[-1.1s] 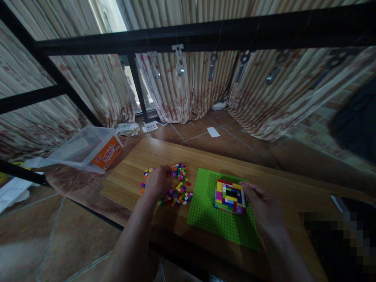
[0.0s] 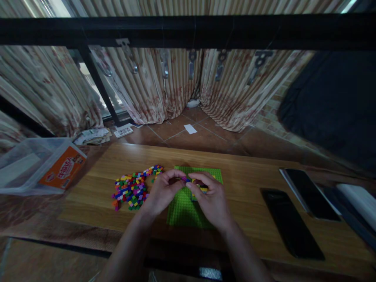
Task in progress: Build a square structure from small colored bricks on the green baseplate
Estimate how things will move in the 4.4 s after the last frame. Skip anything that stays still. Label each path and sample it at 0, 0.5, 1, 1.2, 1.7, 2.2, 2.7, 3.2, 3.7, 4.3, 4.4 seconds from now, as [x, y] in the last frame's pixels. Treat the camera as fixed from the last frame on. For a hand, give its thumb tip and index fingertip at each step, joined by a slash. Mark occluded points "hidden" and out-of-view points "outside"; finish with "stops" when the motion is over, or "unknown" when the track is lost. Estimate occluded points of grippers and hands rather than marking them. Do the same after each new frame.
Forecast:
small blue brick: hidden hidden [196, 183] [196, 181] [212, 174] hidden hidden hidden hidden hidden hidden
left hand: [187, 182]/[187, 179] [192, 180]/[192, 180] [193, 179]/[194, 181] [199, 181]/[197, 184] [185, 174]/[182, 179] [186, 176]/[183, 180] [188, 177]/[185, 181] [192, 179]/[190, 182] [196, 181]/[194, 184] [196, 180]/[198, 183] [194, 179]/[196, 181]
right hand: [189, 183]/[186, 178] [193, 181]/[189, 180] [200, 180]/[196, 180] [198, 181]/[195, 180] [215, 174]/[213, 172] [209, 178]/[206, 178] [206, 178]/[205, 178] [206, 178]/[206, 177] [211, 174]/[206, 172] [207, 177]/[205, 175] [213, 174]/[212, 172]

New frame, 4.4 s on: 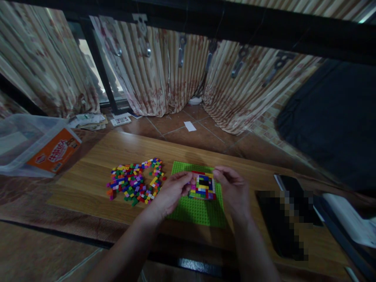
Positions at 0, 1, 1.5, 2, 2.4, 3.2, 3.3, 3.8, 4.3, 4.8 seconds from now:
small lilac brick: hidden hidden hidden [188, 177] [198, 182] [216, 188] [216, 188] [212, 191] hidden hidden
left hand: [195, 175]/[196, 178] [190, 178]/[193, 175] [188, 177]/[192, 174] [193, 177]/[194, 171] [201, 183]/[199, 167] [194, 177]/[193, 173] [195, 178]/[195, 174] [196, 179]/[196, 176] stops
right hand: [214, 173]/[213, 171] [212, 176]/[207, 174] [210, 175]/[210, 170] [210, 175]/[211, 169] [202, 180]/[195, 176] [217, 189]/[215, 187] [215, 189]/[213, 188] [212, 191]/[212, 192] stops

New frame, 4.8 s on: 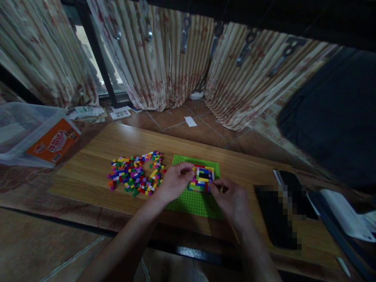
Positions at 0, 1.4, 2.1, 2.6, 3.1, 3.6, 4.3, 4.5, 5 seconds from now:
small yellow brick: hidden hidden hidden [173, 171] [188, 176] [188, 175] [179, 172] hidden hidden
left hand: [196, 173]/[198, 171] [164, 164]/[168, 164] [153, 179]/[155, 171] [181, 176]/[180, 176] [198, 181]/[198, 181] [197, 180]/[198, 183] [188, 175]/[192, 173] [190, 178]/[194, 179] [204, 182]/[204, 187]
right hand: [211, 184]/[211, 187] [208, 178]/[210, 183] [217, 170]/[214, 179] [205, 177]/[204, 174] [200, 180]/[198, 182] [208, 180]/[206, 181] [210, 183]/[207, 184] [210, 182]/[209, 182] [205, 179]/[202, 180]

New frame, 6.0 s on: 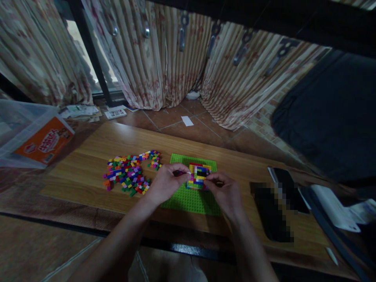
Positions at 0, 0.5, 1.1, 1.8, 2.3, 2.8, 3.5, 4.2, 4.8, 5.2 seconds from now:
small white brick: [190, 175] [192, 178] [198, 177] hidden hidden hidden hidden hidden hidden hidden
small purple brick: hidden hidden hidden hidden hidden [187, 167] [198, 175] [204, 175] hidden hidden
small yellow brick: hidden hidden hidden [175, 171] [177, 170] [188, 173] [188, 174] [187, 174] stops
left hand: [190, 176]/[192, 176] [194, 177]/[195, 178] [200, 179]/[201, 178] [178, 158]/[180, 161] [180, 164]/[181, 161] [191, 173]/[191, 164] [199, 179]/[201, 168] [195, 177]/[197, 169] [187, 172]/[189, 165] [187, 174]/[189, 165]
right hand: [205, 180]/[206, 180] [204, 180]/[207, 182] [201, 180]/[198, 176] [204, 180]/[201, 182] [204, 179]/[205, 179] [204, 179]/[205, 181] [200, 177]/[198, 178] [205, 177]/[204, 177] stops

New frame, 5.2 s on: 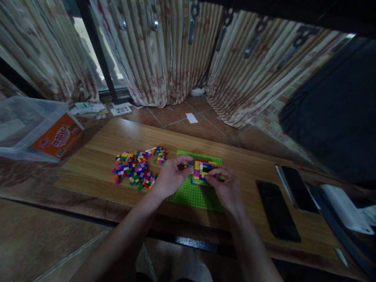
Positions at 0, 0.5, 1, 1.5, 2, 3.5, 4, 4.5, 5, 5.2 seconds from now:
small yellow brick: [190, 169] [189, 168] [195, 172] [197, 172] [186, 164] [192, 168] [196, 170] [189, 172] [189, 178] [189, 178]
left hand: [193, 170]/[195, 161] [196, 173]/[198, 164] [202, 177]/[204, 167] [203, 177]/[205, 167] [192, 168]/[193, 161] [197, 173]/[198, 164] [203, 175]/[205, 166] [192, 169]/[194, 164] [191, 174]/[196, 169] [190, 174]/[196, 169]
right hand: [206, 174]/[208, 175] [207, 173]/[208, 172] [203, 173]/[201, 176] [205, 174]/[202, 176] [207, 175]/[204, 174] [205, 172]/[203, 172] [203, 175]/[201, 179] stops

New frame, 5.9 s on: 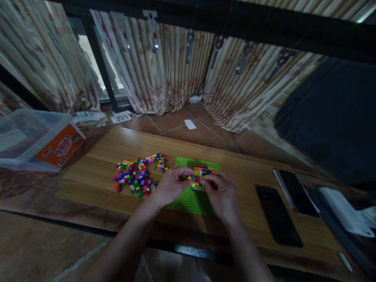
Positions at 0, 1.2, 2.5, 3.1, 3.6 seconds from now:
small yellow brick: [189, 178] [222, 195] [238, 213] [230, 209] [185, 175]
left hand: [193, 183]/[197, 176] [226, 200]/[233, 183] [240, 218]/[247, 208] [231, 211]/[239, 207] [181, 174]/[188, 168]
right hand: [203, 180]/[202, 180] [229, 166]/[227, 171] [236, 167]/[235, 170] [228, 167]/[229, 168] [211, 166]/[206, 165]

